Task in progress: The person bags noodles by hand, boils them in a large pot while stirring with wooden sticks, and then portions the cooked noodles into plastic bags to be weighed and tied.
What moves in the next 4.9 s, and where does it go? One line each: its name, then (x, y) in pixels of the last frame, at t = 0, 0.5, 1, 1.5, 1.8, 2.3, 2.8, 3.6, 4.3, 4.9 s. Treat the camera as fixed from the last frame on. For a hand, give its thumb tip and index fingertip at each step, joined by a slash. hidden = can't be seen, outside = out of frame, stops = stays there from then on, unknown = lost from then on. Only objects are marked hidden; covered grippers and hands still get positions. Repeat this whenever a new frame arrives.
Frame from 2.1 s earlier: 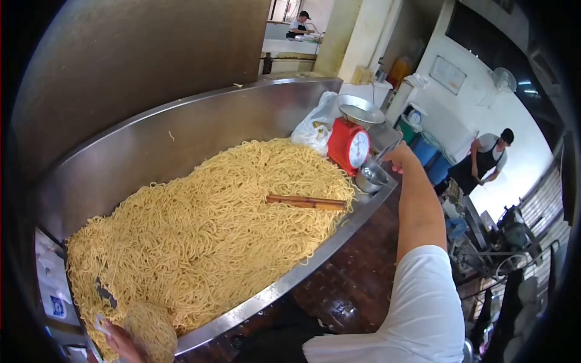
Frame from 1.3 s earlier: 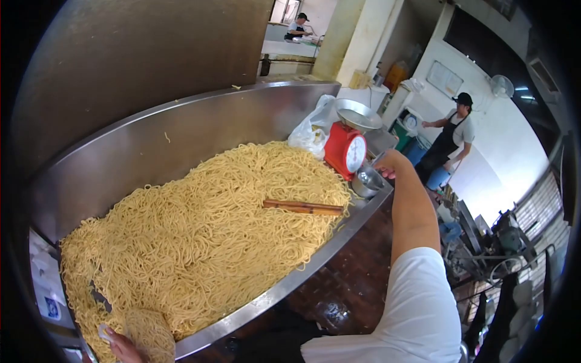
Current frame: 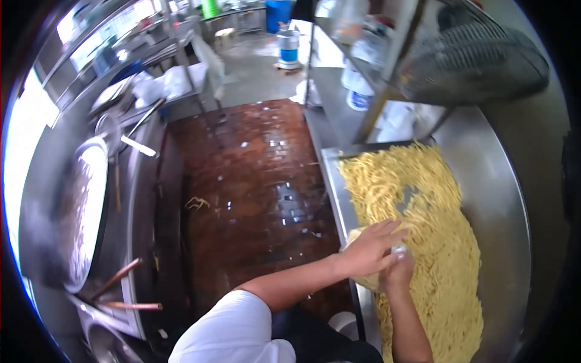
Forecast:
tied clear bag of noodles: (365, 260) (364, 290) outside outside hidden hidden outside hidden hidden hidden
left hand: (394, 254)/(401, 229) (308, 344)/(303, 321) outside unknown
right hand: (383, 252)/(384, 253) (391, 282)/(383, 288) outside unknown

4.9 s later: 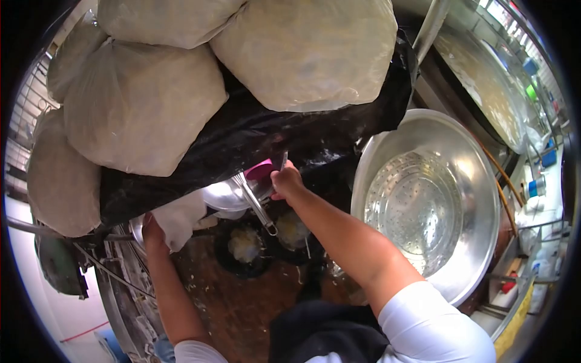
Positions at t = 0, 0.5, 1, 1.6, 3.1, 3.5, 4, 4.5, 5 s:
steel mixing bowl: (241, 184) (242, 180) (222, 247) (320, 349) (536, 261) (553, 220) (555, 176) (544, 147) hidden
pink plastic cup: (260, 171) (264, 171) (257, 223) (342, 343) (543, 270) (558, 229) (559, 183) (547, 150) hidden
metal whisk: (254, 201) (262, 205) (267, 262) (334, 361) (525, 282) (546, 235) (550, 187) (542, 157) hidden
white plastic jug scoop: (180, 218) (242, 170) (204, 240) (290, 331) (540, 249) (555, 213) (555, 170) (543, 141) hidden
small steel bowl: (139, 231) (139, 231) (172, 284) hidden hidden hidden hidden hidden hidden
left hand: (155, 208)/(159, 202) (141, 247)/(141, 241) (184, 273)/(185, 267) (246, 321)/(256, 314) (528, 243)/(520, 241) (513, 229)/(510, 231) (535, 177)/(530, 173) (534, 184)/(531, 185) (530, 195)/(526, 196)
right hand: (273, 172)/(275, 164) (277, 177)/(275, 170) (274, 224)/(269, 214) (360, 337)/(356, 325) (528, 280)/(527, 279) (547, 235)/(546, 236) (551, 188)/(550, 189) (542, 154)/(541, 154) (528, 133)/(527, 133)

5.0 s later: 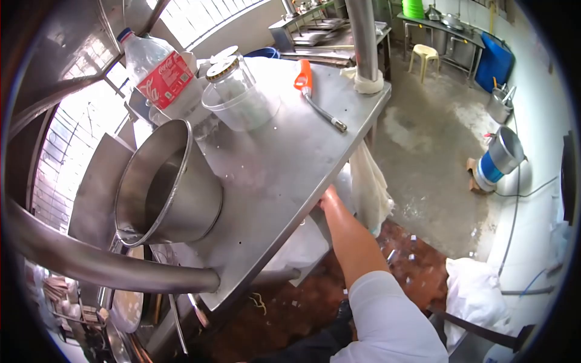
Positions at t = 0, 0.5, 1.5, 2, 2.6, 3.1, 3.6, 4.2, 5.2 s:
long wooden stick: (138, 357) (138, 357) (138, 357) (144, 353) (112, 338) (107, 335) (96, 307) (107, 295) (100, 324)
long wooden stick: (142, 346) (142, 346) (142, 346) (142, 346) (127, 346) (106, 348) (118, 286) (93, 317) (116, 290)
left hand: outside/(248, 362) (230, 300)/(228, 293) (150, 355)/(146, 350) outside outside (111, 355)/(113, 354) (96, 318)/(97, 318) (103, 298)/(104, 296) (96, 337)/(98, 337)
right hand: (310, 181)/(311, 181) (344, 230)/(342, 227) outside/(270, 362) outside outside (98, 357)/(99, 354) (110, 297)/(112, 295) (87, 328)/(88, 323) (108, 298)/(110, 295)

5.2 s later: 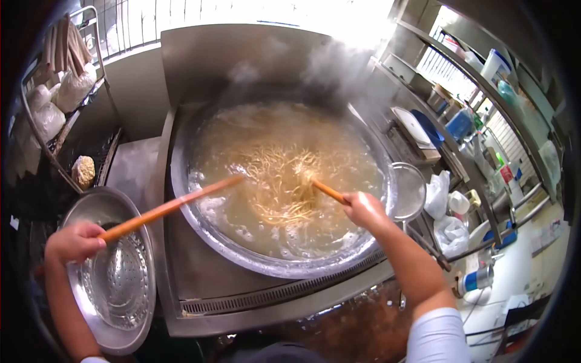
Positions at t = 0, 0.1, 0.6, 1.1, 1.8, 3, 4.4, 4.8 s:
long wooden stick: (150, 216) (146, 187) (238, 144) (249, 191) (211, 249) (248, 211) (185, 321) (187, 305)
long wooden stick: (338, 196) (320, 183) (405, 187) (351, 182) (344, 187) (341, 198) (206, 319) (206, 319)
left hand: (104, 244)/(107, 242) (111, 211)/(111, 213) (246, 148)/(248, 146) (264, 192)/(263, 189) (206, 259)/(200, 256) (266, 212)/(265, 209) (205, 352)/(191, 334) outside/(368, 352)
right hand: (349, 204)/(344, 200) (324, 191)/(323, 184) (479, 228)/(475, 220) (359, 185)/(359, 195) (349, 197)/(347, 189) (348, 205)/(349, 209) outside/(255, 362) unknown

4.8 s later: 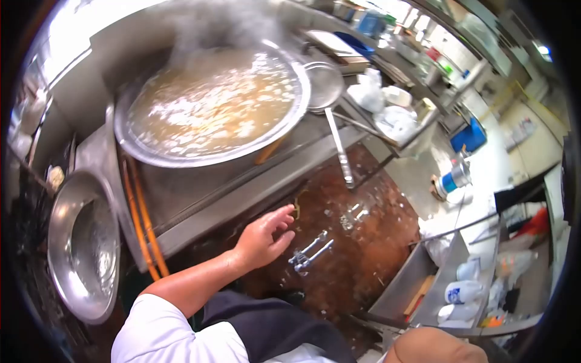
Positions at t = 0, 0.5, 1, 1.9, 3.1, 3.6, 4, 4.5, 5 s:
white plastic bag: hidden hidden hidden (388, 95) (449, 256) outside outside outside outside
left hand: (290, 234)/(291, 205) (412, 213)/(410, 204) (395, 117)/(389, 112) (384, 87)/(388, 86) (446, 257)/(441, 277) outside outside outside outside

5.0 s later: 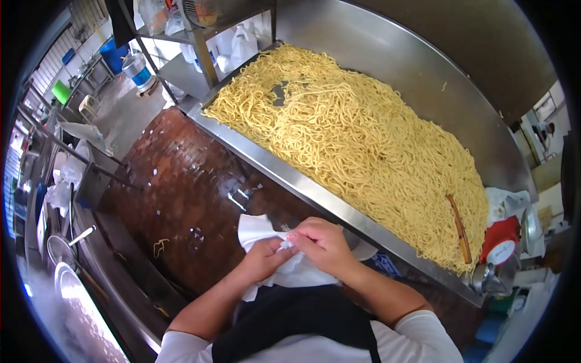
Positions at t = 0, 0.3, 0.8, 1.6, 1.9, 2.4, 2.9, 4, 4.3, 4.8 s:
white plastic bag: (283, 259) (282, 238) (280, 255) (254, 267) (248, 270) (267, 266) (272, 269) (350, 194) (401, 203) (400, 160)
left hand: (294, 249)/(294, 252) (304, 246)/(300, 252) (275, 254)/(276, 251) (266, 266)/(259, 260) (254, 261)/(247, 261) (276, 261)/(273, 256) (288, 269)/(283, 266) (313, 126)/(323, 132) (359, 169)/(359, 182) (342, 139)/(352, 152)
right hand: (293, 235)/(293, 235) (306, 212)/(302, 213) (294, 215)/(292, 208) (272, 243)/(273, 239) (295, 245)/(299, 247) (308, 245)/(305, 240) (286, 247)/(291, 250) (401, 247)/(404, 232) (478, 180)/(478, 182) (306, 115)/(319, 87)

